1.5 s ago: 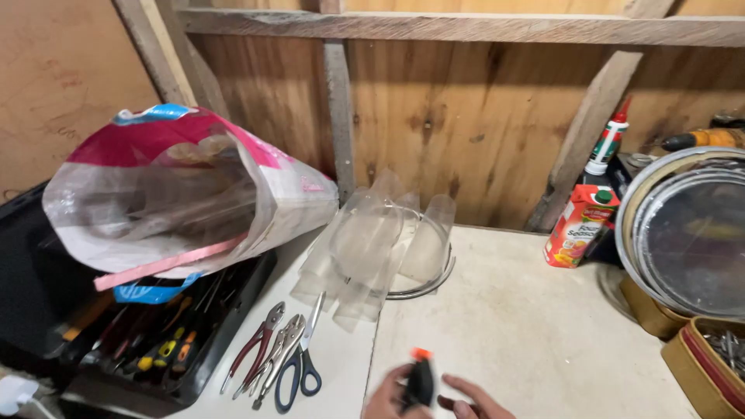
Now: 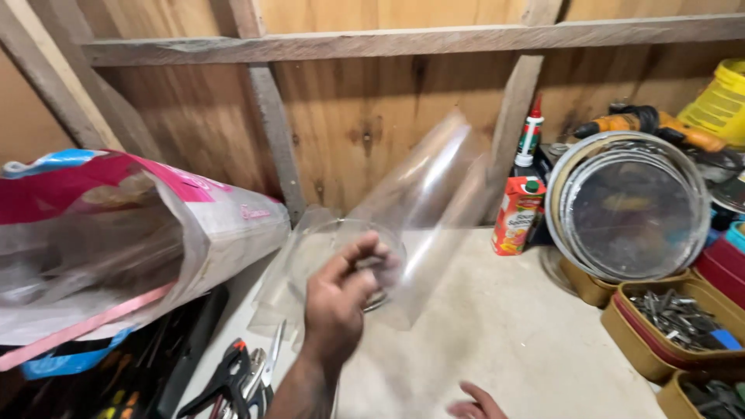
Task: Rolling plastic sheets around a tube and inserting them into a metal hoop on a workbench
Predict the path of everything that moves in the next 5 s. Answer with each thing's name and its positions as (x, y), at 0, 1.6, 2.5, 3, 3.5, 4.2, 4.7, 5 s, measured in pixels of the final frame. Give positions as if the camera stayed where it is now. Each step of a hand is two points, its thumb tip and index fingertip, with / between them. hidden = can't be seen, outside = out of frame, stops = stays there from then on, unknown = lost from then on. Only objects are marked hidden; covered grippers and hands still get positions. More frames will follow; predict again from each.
curled clear plastic sheet: (413, 221) (496, 372) hidden hidden (536, 395) (507, 394) (535, 387) (535, 381)
curled clear plastic sheet: (385, 247) (385, 247) (388, 234) (509, 256) (534, 367) (561, 386) (529, 365) (529, 365)
curled clear plastic sheet: (285, 274) (285, 274) (285, 274) (285, 274) (285, 274) (285, 274) (285, 274) (357, 294)
curled clear plastic sheet: hidden (353, 288) (353, 288) (353, 288) (353, 288) (353, 288) (353, 288) (404, 348)

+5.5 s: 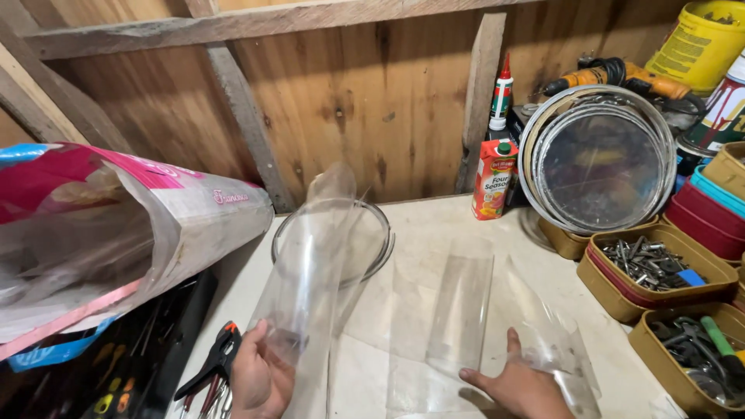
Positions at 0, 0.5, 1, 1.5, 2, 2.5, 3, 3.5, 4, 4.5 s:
curled clear plastic sheet: (512, 332) (485, 344) (485, 344) (485, 344) (484, 339) (489, 323) (564, 334) (560, 326) (569, 332) (563, 332)
curled clear plastic sheet: (461, 310) (507, 309) (553, 305) (546, 302) (530, 315) (536, 300) (576, 293) (564, 295) (561, 304) (561, 304)
curled clear plastic sheet: (305, 279) (348, 270) (383, 291) (330, 268) (325, 283) (363, 317) (370, 326) (364, 336) (373, 327) (370, 332)
curled clear plastic sheet: (320, 314) (365, 328) hidden hidden hidden hidden hidden hidden hidden hidden
left hand: (262, 323)/(274, 317) (324, 344)/(312, 313) (393, 370)/(385, 311) (308, 311)/(302, 310) (303, 328)/(309, 329) (354, 374)/(350, 372) (273, 343)/(271, 338) (251, 360)/(247, 362) (260, 364)/(252, 331) (264, 391)/(270, 363)
right hand: (460, 373)/(515, 327) (551, 330)/(526, 340) (558, 357)/(548, 355) (554, 353)/(545, 357) (476, 410)/(483, 409) (444, 338)/(445, 326) (543, 357)/(546, 342) (554, 361)/(552, 342) (509, 382)/(526, 351) (520, 337)/(551, 328)

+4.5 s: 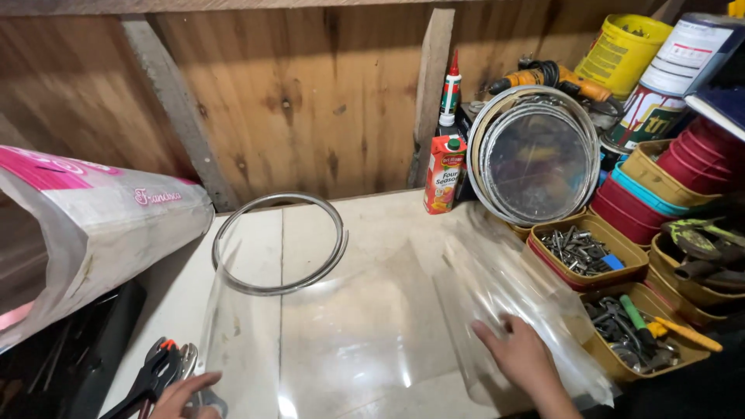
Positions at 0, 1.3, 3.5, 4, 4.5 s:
curled clear plastic sheet: (512, 320) (649, 225) hidden hidden hidden
curled clear plastic sheet: (541, 303) (541, 303) (480, 269) (412, 312) (412, 312)
curled clear plastic sheet: (326, 338) (347, 332) hidden hidden (326, 348)
curled clear plastic sheet: hidden hidden (408, 316) (649, 195) hidden
left hand: (209, 410)/(216, 378) (231, 414)/(232, 367) unknown
right hand: (473, 328)/(501, 316) (556, 155)/(546, 62) (515, 309)/(518, 312) (712, 119)/(711, 107) unknown

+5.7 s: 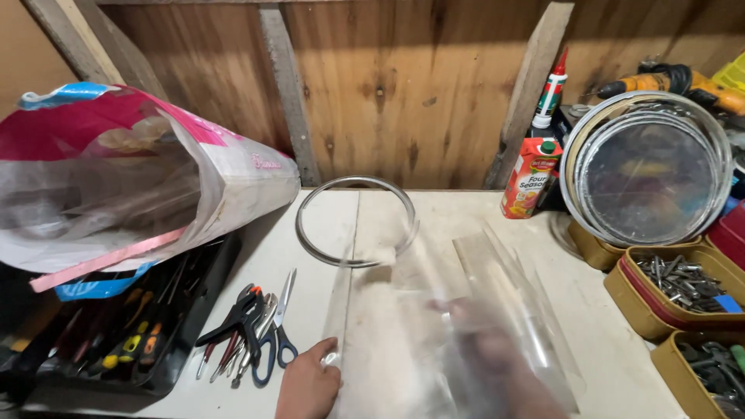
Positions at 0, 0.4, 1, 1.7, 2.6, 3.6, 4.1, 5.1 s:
curled clear plastic sheet: (501, 297) (501, 297) (501, 297) (501, 297) (594, 277) (529, 319) stops
curled clear plastic sheet: (378, 338) (393, 325) (380, 334) (359, 335) (323, 332) (345, 309) (373, 322) (382, 346)
curled clear plastic sheet: (460, 338) (429, 330) (421, 333) (437, 338) (438, 335) (417, 272) stops
left hand: (326, 373)/(334, 342) (350, 370)/(356, 340) (364, 366)/(359, 350) (302, 357)/(294, 319) (196, 334)/(192, 318) (356, 358)/(342, 355) (415, 370)/(412, 370) (414, 408)/(418, 362)
right hand: (429, 323)/(427, 328) (380, 350)/(377, 352) (357, 366)/(360, 339) (530, 386)/(545, 330) (605, 332)/(653, 311) (521, 160)/(539, 137) (435, 384)/(424, 363) (445, 408)/(438, 375)

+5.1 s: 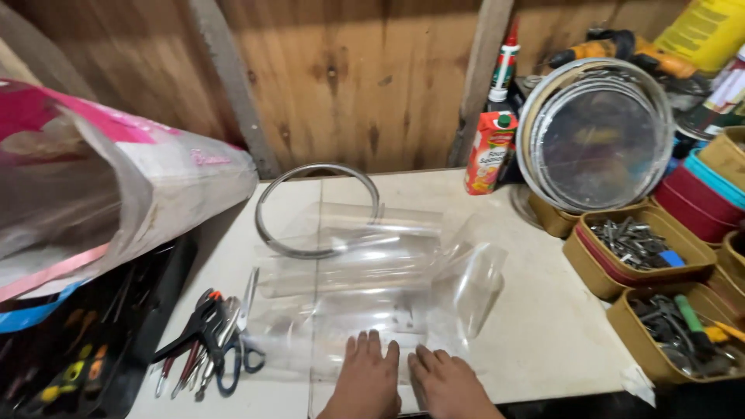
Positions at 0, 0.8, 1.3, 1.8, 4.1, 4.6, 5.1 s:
curled clear plastic sheet: (469, 285) (469, 285) (469, 285) (469, 285) (512, 252) (461, 257) (492, 252)
curled clear plastic sheet: (355, 332) (365, 329) (369, 341) (353, 348) hidden hidden (386, 343)
left hand: (391, 389)/(391, 344) (384, 365)/(384, 359) (371, 386)/(370, 366) (366, 364)/(365, 365) unknown
right hand: (421, 384)/(413, 353) (410, 371)/(414, 363) (401, 365)/(398, 354) (435, 359)/(433, 322) (487, 272)/(500, 255) (438, 277)/(440, 249) (493, 281)/(487, 276)

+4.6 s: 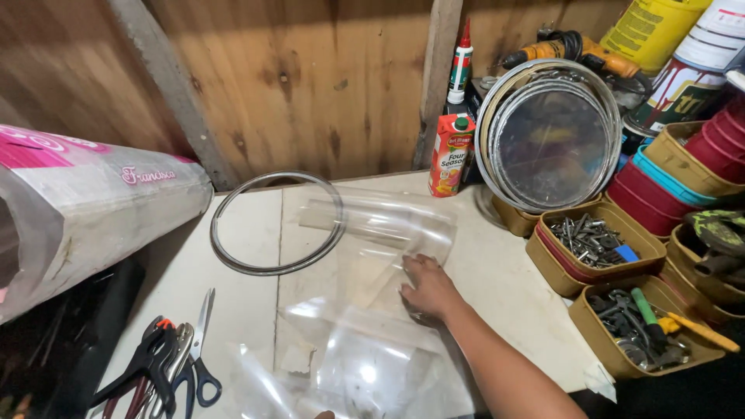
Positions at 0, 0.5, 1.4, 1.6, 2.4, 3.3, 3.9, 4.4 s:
curled clear plastic sheet: (413, 274) (444, 270) (449, 300) (450, 298) (451, 300) (441, 306) (447, 305) (449, 300)
curled clear plastic sheet: hidden (351, 360) (338, 366) (340, 376) (331, 381) (323, 379) (324, 377) (330, 379)
right hand: (402, 287)/(405, 257) (455, 288)/(451, 282) (444, 318)/(443, 289) (423, 325)/(442, 303) (429, 332)/(432, 322) (412, 324)/(418, 312) (411, 330)/(413, 320) (405, 341)/(410, 317)

